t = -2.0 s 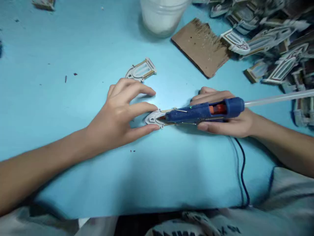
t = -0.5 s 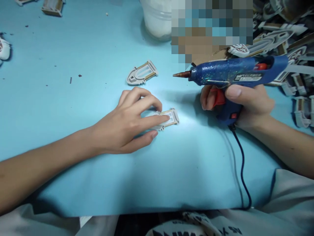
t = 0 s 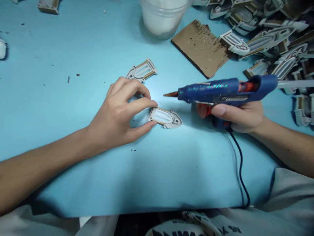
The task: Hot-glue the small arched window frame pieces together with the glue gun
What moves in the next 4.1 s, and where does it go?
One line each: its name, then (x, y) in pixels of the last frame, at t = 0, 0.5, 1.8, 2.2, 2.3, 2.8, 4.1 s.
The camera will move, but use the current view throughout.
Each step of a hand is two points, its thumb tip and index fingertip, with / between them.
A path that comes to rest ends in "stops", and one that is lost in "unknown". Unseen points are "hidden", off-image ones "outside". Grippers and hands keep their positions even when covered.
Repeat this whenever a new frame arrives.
blue hot glue gun: (227, 94) (209, 113) (206, 111) (215, 97) (217, 95) (219, 90) (223, 80)
white arched window frame piece: (165, 118) (165, 116) (166, 116) (166, 116) (166, 116) (166, 118) (165, 111)
white arched window frame piece: (142, 71) (142, 71) (142, 71) (142, 71) (142, 71) (142, 71) (143, 80)
left hand: (156, 121)/(157, 107) (155, 118)/(154, 104) (156, 118)/(156, 104) (156, 118)/(156, 105) (156, 118)/(155, 105) (154, 117)/(154, 104) (146, 95)/(138, 80)
right hand: (203, 113)/(204, 113) (191, 127)/(202, 124) (188, 127)/(195, 121) (199, 114)/(188, 112) (201, 111)/(189, 111) (206, 103)/(192, 109) (213, 88)/(193, 106)

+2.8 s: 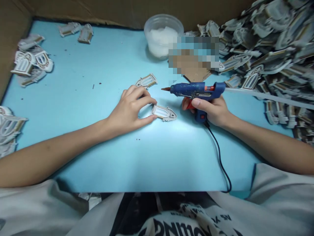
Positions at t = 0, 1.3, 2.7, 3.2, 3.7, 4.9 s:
blue hot glue gun: (197, 92) (202, 85) hidden (184, 107) stops
white arched window frame piece: (164, 113) (163, 108) (146, 97) hidden hidden hidden
white arched window frame piece: (147, 82) (147, 86) (147, 92) hidden hidden hidden
left hand: (155, 115)/(155, 105) (149, 97)/(143, 86) (155, 100)/(147, 74) (157, 101)/(154, 82) (162, 119)/(164, 112) (168, 151)/(171, 147)
right hand: (190, 101)/(184, 108) (195, 91)/(185, 106) (158, 95)/(145, 86) (243, 102)/(249, 86) (153, 74)/(139, 58) outside

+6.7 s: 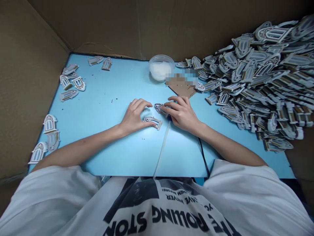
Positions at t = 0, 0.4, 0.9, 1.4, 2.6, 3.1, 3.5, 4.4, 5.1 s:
white arched window frame piece: (161, 108) (159, 113) (160, 115) stops
left hand: (158, 125)/(152, 107) (158, 126)/(158, 108) (158, 125)/(158, 112) (157, 121)/(158, 113) (153, 113)/(153, 109) (153, 115)/(152, 115) (154, 115)/(150, 118) (154, 111)/(152, 112) (154, 113)/(154, 114)
right hand: (170, 110)/(160, 109) (167, 112)/(159, 112) (181, 84)/(174, 79) unknown

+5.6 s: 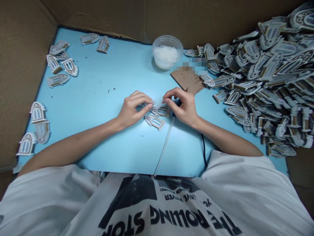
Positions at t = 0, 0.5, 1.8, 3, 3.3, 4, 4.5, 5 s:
blue hot glue gun: (178, 104) (178, 104) (178, 104) (178, 104) (178, 104) (178, 104) (186, 110) (199, 101)
small translucent plastic pane: (158, 103) (157, 105) (156, 106) (156, 110) (153, 114) hidden hidden hidden
left hand: (154, 106)/(153, 106) (154, 108)/(153, 110) (153, 107)/(153, 109) (154, 112)/(152, 113) (153, 108)/(151, 111) (154, 108)/(153, 110) (160, 44)/(155, 54) (159, 102)/(159, 100)
right hand: (164, 99)/(163, 102) (160, 103)/(160, 104) (164, 106)/(158, 108) (157, 112)/(159, 111) (158, 116)/(152, 118) (155, 123)/(154, 125) (191, 119)/(188, 108) (193, 113)/(189, 104)

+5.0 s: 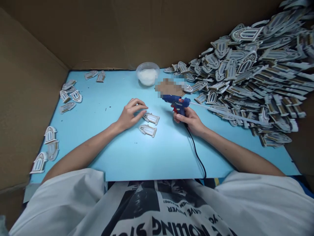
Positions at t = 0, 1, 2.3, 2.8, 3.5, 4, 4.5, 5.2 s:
blue hot glue gun: (178, 104) (170, 101) (166, 114) stops
left hand: (146, 110)/(148, 108) (146, 119)/(149, 118) (151, 122)/(151, 116) stops
right hand: (174, 114)/(173, 109) (166, 119)/(168, 107) (163, 120)/(170, 120) (164, 118)/(172, 120) (165, 118)/(172, 120) (162, 119)/(173, 121) (162, 119)/(173, 120) (163, 117)/(171, 119)

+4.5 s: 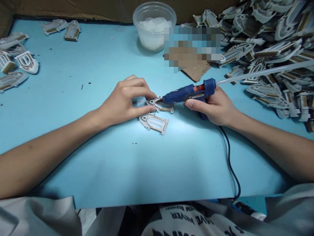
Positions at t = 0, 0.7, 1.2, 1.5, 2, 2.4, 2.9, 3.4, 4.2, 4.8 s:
blue hot glue gun: (192, 93) (196, 90) (206, 91) (196, 102) (210, 84) (208, 83) (209, 83) (191, 102) stops
white arched window frame piece: (154, 123) (154, 123) (156, 118) (158, 117) (159, 117) (160, 115) stops
white arched window frame piece: (160, 105) (161, 103) (161, 98) stops
left hand: (159, 109)/(157, 101) (158, 106)/(156, 98) (155, 130)/(151, 115) (155, 126)/(148, 111) (153, 121)/(164, 116) (156, 123)/(170, 119) (158, 128)/(161, 112) (156, 123)/(146, 109) (157, 123)/(149, 110) (156, 124)/(149, 110)
right hand: (178, 104)/(193, 107) (183, 100)/(189, 106) (193, 104)/(191, 106) (186, 114)/(189, 114) (198, 91)/(198, 101) (196, 92)/(198, 101) (196, 92)/(198, 101) (180, 117)/(186, 113) (179, 116)/(194, 115) (179, 117)/(192, 115)

